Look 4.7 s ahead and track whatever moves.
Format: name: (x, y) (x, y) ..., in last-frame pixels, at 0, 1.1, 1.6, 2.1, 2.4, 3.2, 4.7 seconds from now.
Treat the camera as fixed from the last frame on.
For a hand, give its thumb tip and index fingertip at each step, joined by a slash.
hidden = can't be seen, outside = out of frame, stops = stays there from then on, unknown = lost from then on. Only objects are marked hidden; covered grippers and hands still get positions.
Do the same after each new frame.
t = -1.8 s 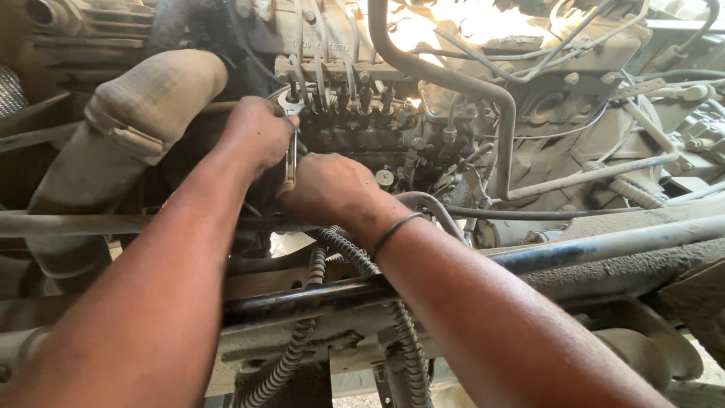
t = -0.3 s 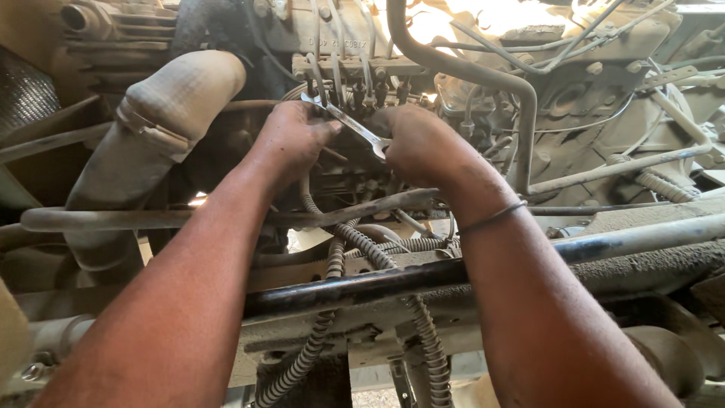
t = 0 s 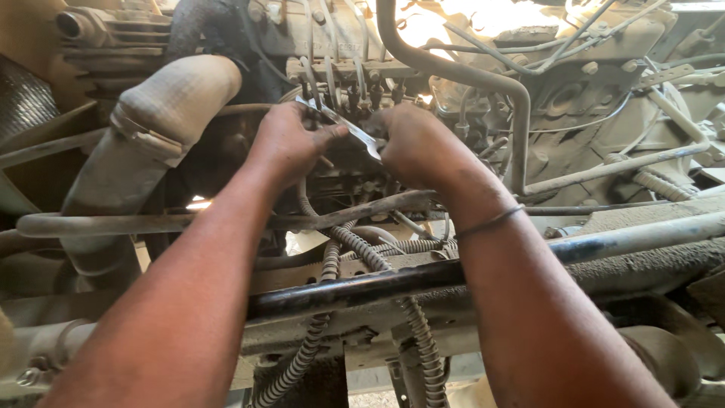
silver open-ended wrench: (347, 125) (341, 117) (339, 117) (329, 140) (316, 156) (306, 151) (313, 146)
left hand: (344, 131)/(337, 123) (329, 137)/(301, 93) (311, 114)/(309, 98) (309, 117)/(302, 104) (302, 122)/(298, 103) (304, 111)/(300, 98) (305, 112)/(302, 103)
right hand: (383, 153)/(368, 135) (347, 138)/(359, 130) (353, 124)/(355, 126) (333, 150)/(337, 143) (314, 151)/(311, 157) (311, 134)/(306, 141) (318, 156)/(326, 166)

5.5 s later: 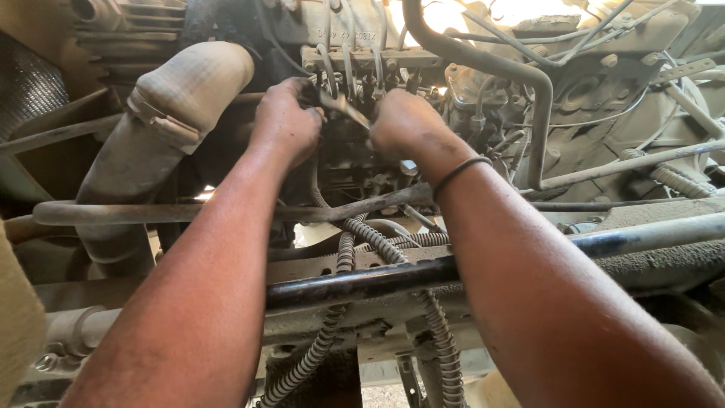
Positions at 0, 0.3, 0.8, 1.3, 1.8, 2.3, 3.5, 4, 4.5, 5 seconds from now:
silver open-ended wrench: (366, 126) (338, 144) (323, 140) (325, 140) (352, 137) hidden hidden hidden hidden hidden
left hand: (319, 110)/(311, 86) (320, 103)/(312, 86) (313, 102)/(307, 82) (312, 103)/(312, 83) (323, 101)/(311, 74) (326, 100)/(320, 84) (334, 94)/(330, 80) (331, 88)/(322, 78) stops
right hand: (378, 141)/(383, 134) (327, 151)/(348, 160) (318, 142)/(321, 150) (322, 120)/(322, 139) (362, 145)/(376, 140) (357, 165)/(362, 166) (364, 169)/(361, 166) (361, 171)/(359, 167) (363, 171)/(359, 171) (352, 174)/(351, 171)

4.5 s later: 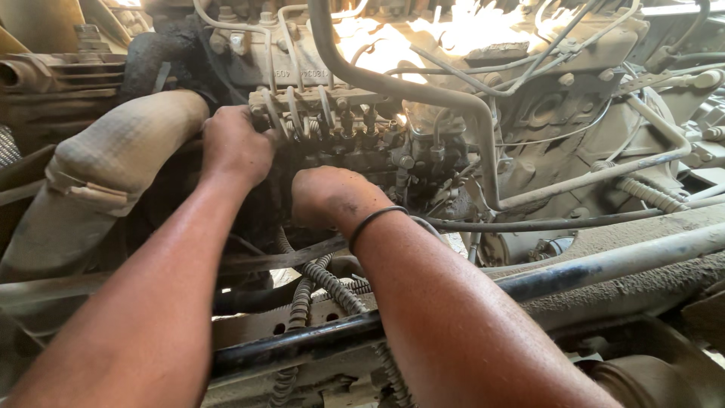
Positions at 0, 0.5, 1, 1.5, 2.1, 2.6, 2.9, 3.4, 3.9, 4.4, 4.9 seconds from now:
left hand: (278, 134)/(269, 124) (276, 133)/(269, 123) (291, 133)/(284, 114) (285, 133)/(275, 120) (284, 129)/(275, 117) (292, 126)/(289, 116) (281, 121)/(285, 106) (291, 125)/(295, 108) (291, 129)/(291, 111) (283, 134)/(275, 119) (281, 127)/(273, 114)
right hand: (312, 213)/(312, 211) (300, 218)/(303, 213) (301, 214)/(303, 212) (288, 215)/(300, 212) (301, 219)/(305, 215) (297, 212)/(298, 206) (305, 212)/(299, 207) stops

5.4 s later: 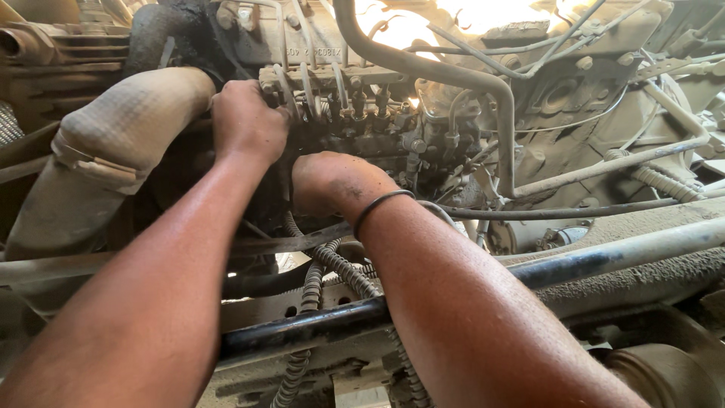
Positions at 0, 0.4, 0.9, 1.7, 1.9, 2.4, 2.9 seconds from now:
clamped bundle of metal fuel injection pipes: (355, 76) (358, 77) (377, 106) (395, 122) (396, 124) (495, 52) (495, 52)
left hand: (287, 106)/(277, 99) (295, 109)/(293, 93) (307, 118)/(292, 106) (309, 111)/(303, 101) (316, 108)/(307, 102) (305, 83)/(286, 50) (301, 97)/(288, 84)
right hand: (315, 199)/(312, 196) (311, 199)/(309, 194) (306, 200)/(308, 195) (320, 207)/(317, 203) (318, 211)/(316, 203) (313, 190)/(307, 185) (312, 191)/(315, 180)

